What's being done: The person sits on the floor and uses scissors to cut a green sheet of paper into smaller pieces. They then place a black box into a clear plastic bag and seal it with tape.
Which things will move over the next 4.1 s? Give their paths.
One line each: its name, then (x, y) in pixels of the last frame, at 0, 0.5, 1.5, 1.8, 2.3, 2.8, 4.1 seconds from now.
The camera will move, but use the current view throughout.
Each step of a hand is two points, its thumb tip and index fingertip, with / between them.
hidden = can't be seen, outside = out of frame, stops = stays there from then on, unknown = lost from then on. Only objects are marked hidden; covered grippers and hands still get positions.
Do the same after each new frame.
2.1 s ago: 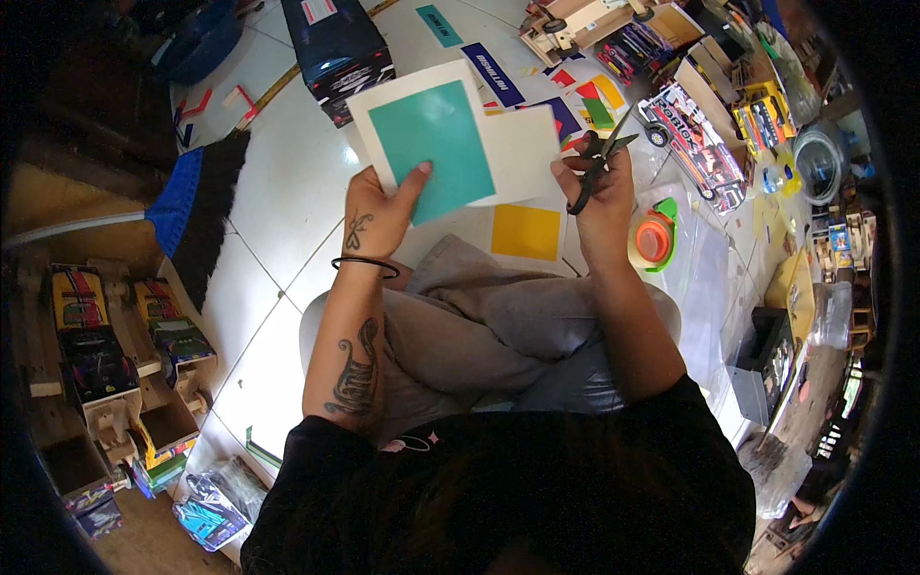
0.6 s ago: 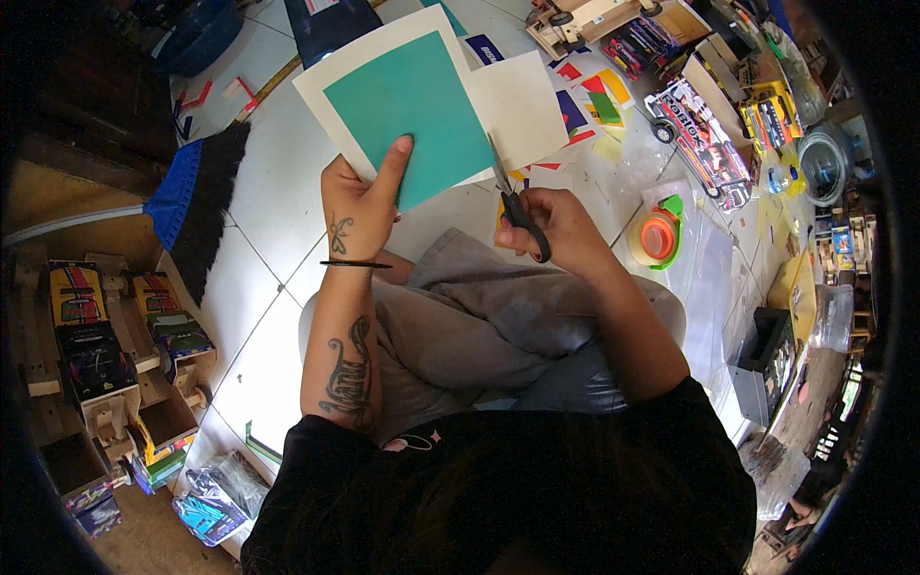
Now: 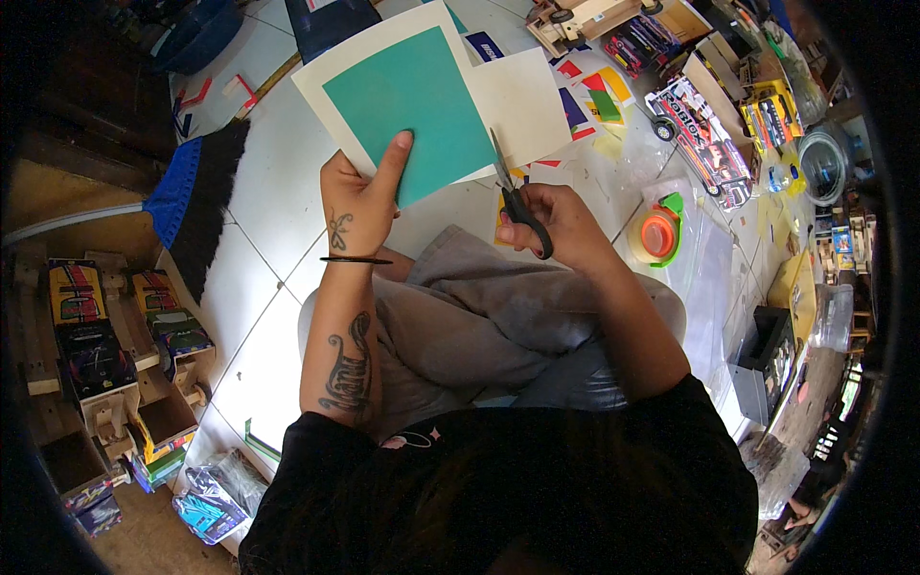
green sheet of paper with cream backing: (410, 114) (408, 113) (429, 124) (431, 122) (444, 131) (454, 136) (468, 155)
black-handled scissors: (510, 191) (511, 191) (519, 189) (520, 188) (530, 197) (537, 203) (535, 194)
left hand: (409, 136)/(402, 156) (410, 136)/(402, 156) (430, 143)/(423, 163) (433, 144)/(426, 163) (445, 149)/(436, 166) (455, 157)/(444, 172) (456, 162)/(452, 172)
right hand: (493, 235)/(507, 219) (493, 235)/(509, 219) (492, 230)/(524, 222) (495, 227)/(515, 212) (495, 221)/(516, 207) (497, 221)/(505, 197) (514, 224)/(517, 208)

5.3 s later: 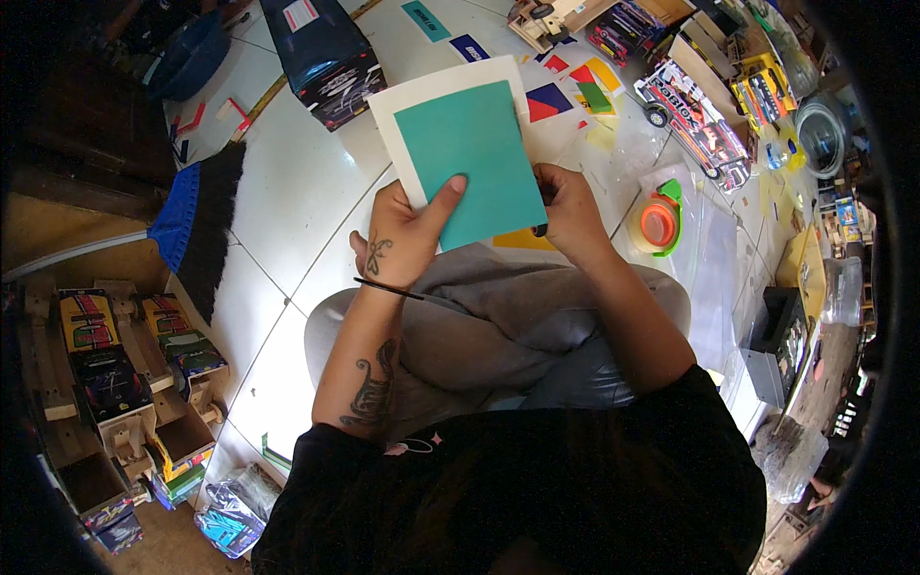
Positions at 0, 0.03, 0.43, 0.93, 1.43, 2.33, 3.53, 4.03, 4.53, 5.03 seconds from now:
green sheet of paper with cream backing: (469, 162) (471, 164) (477, 161) (478, 161) (482, 166) (476, 161) (395, 140) (397, 137) (406, 140) (414, 144)
black-handled scissors: (539, 184) (540, 184) (545, 179) (547, 179) (548, 179) (589, 142) (501, 194) (502, 189) (504, 185) (506, 182)
left hand: (462, 179)/(462, 184) (462, 179)/(463, 183) (466, 176)/(467, 182) (470, 177)/(468, 182) (470, 182)/(465, 186) (357, 133)/(419, 129) (373, 140)/(372, 157) (378, 139)/(376, 160) (388, 140)/(383, 159) (394, 141)/(391, 159)
right hand: (508, 201)/(522, 198) (508, 200)/(521, 198) (512, 192)/(528, 189) (515, 191)/(529, 190) (515, 192)/(531, 192) (547, 156)/(567, 123) (484, 229)/(510, 231) (484, 228)/(509, 219) (481, 225)/(512, 216) (482, 220)/(516, 215)

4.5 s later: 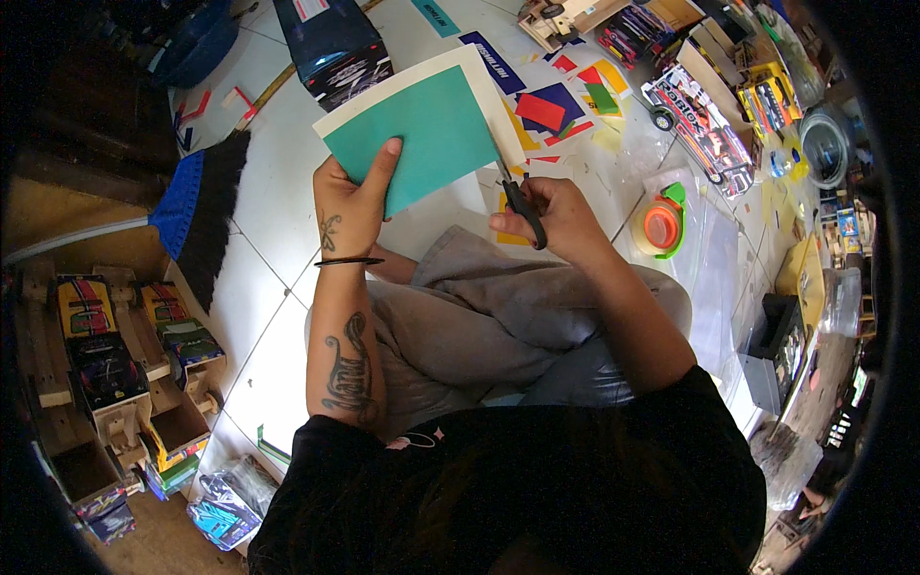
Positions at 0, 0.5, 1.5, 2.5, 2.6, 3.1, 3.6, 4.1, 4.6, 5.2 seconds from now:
green sheet of paper with cream backing: (415, 138) (424, 142) (449, 153) (417, 146) (419, 145) (455, 172) (464, 165) (467, 166) (468, 166) (439, 183)
black-handled scissors: (512, 187) (514, 184) (532, 193) (510, 196) (510, 196) (529, 183) (540, 194) (543, 196) (544, 198) (605, 148)
left hand: (397, 137)/(392, 156) (404, 139)/(400, 156) (430, 152)/(424, 164) (398, 141)/(396, 156) (399, 143)/(395, 159) (433, 170)/(425, 171) (444, 168)/(437, 169) (447, 162)/(443, 170) (449, 160)/(443, 171) (426, 174)/(425, 175)
right hand: (488, 226)/(518, 218) (489, 222)/(522, 218) (494, 210)/(511, 197) (497, 229)/(514, 223) (501, 234)/(514, 225) (510, 216)/(525, 212) (505, 202)/(525, 196) (505, 201)/(528, 201) (507, 202)/(530, 200) (581, 169)/(585, 167)

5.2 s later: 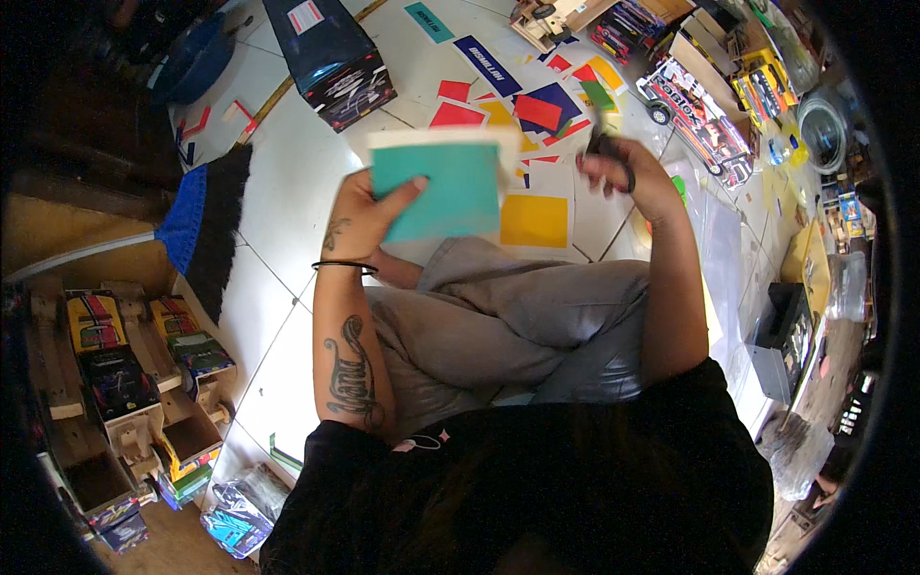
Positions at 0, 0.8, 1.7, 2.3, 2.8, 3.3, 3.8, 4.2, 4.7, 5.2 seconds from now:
green sheet of paper with cream backing: (438, 188) (410, 149) (392, 141) (390, 140) (400, 143) (411, 146) (420, 150) (432, 156) (449, 166) (465, 174)
black-handled scissors: (601, 145) (561, 149) (499, 205) (499, 203) (500, 201) (502, 197) (507, 196) (514, 200) (524, 208) (530, 204)
left hand: (425, 180)/(425, 181) (418, 157)/(416, 166) (402, 149)/(401, 167) (402, 144)/(399, 167) (414, 154)/(410, 173) (423, 160)/(418, 170) (431, 167)/(425, 173) (442, 163)/(436, 187) (459, 181)/(450, 182) (476, 187)/(466, 200)
right hand: (578, 168)/(582, 165) (526, 174)/(543, 157) (483, 242)/(517, 240) (479, 246)/(519, 235) (481, 243)/(520, 232) (482, 238)/(520, 228) (481, 235)/(524, 225) (482, 231)/(525, 222) (492, 225)/(528, 213) (512, 211)/(527, 203)

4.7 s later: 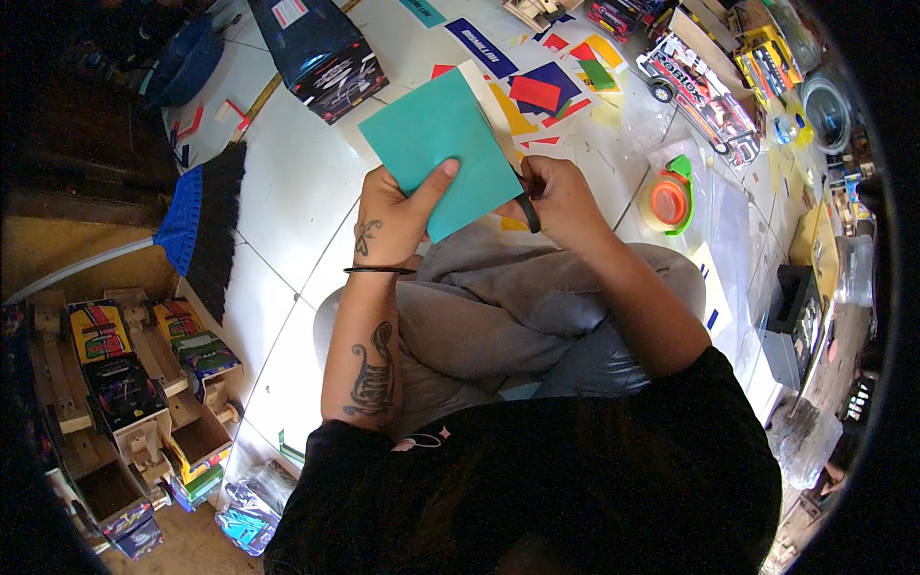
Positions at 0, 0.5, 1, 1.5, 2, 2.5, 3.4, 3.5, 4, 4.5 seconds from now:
green sheet of paper with cream backing: (441, 152) (459, 161) (471, 168) (475, 172) (459, 161) (479, 157) (473, 175) (467, 178) (479, 159) (485, 166)
black-handled scissors: (523, 193) (530, 189) (535, 183) (538, 177) (538, 145) (564, 140) (480, 200) (479, 203) (552, 165) (515, 175)
left hand: (453, 167)/(444, 169) (470, 173)/(461, 187) (479, 180)/(469, 192) (481, 190)/(474, 189) (453, 166)/(458, 186) (428, 143)/(446, 140) (440, 149)/(471, 142) (448, 147)/(474, 146) (442, 144)/(474, 135) (460, 152)/(485, 145)
right hand: (490, 212)/(528, 198) (511, 196)/(526, 188) (512, 192)/(524, 186) (514, 192)/(529, 186) (516, 169)/(522, 170) (533, 171)/(539, 124) (490, 220)/(481, 158) (485, 231)/(476, 164) (505, 175)/(532, 118) (499, 179)/(517, 139)

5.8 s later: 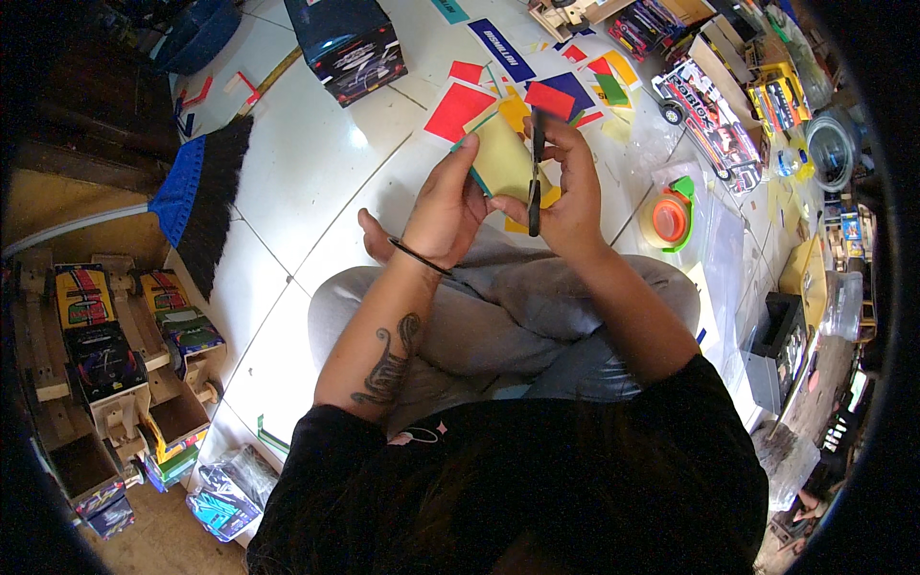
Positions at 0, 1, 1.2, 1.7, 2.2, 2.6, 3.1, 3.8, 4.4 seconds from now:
green sheet of paper with cream backing: (500, 158) (422, 139) (492, 151) (407, 121) (451, 126) (451, 127) (452, 125) (454, 125) (465, 134)
black-handled scissors: (535, 175) (527, 167) (582, 143) (494, 202) (496, 197) stops
left hand: (471, 137)/(503, 137) (406, 134)/(397, 134) (469, 141)/(463, 143) (384, 123)/(385, 134) (426, 128)/(423, 140) (429, 131)/(427, 136) (432, 128)/(428, 137) (433, 128)/(429, 137) (446, 132)/(442, 142)
right hand: (498, 191)/(542, 124) (496, 200)/(509, 185) (531, 163)/(550, 126) (480, 231)/(508, 223) (478, 232)/(514, 231) (478, 232)/(516, 232) (477, 232)/(516, 228) stops

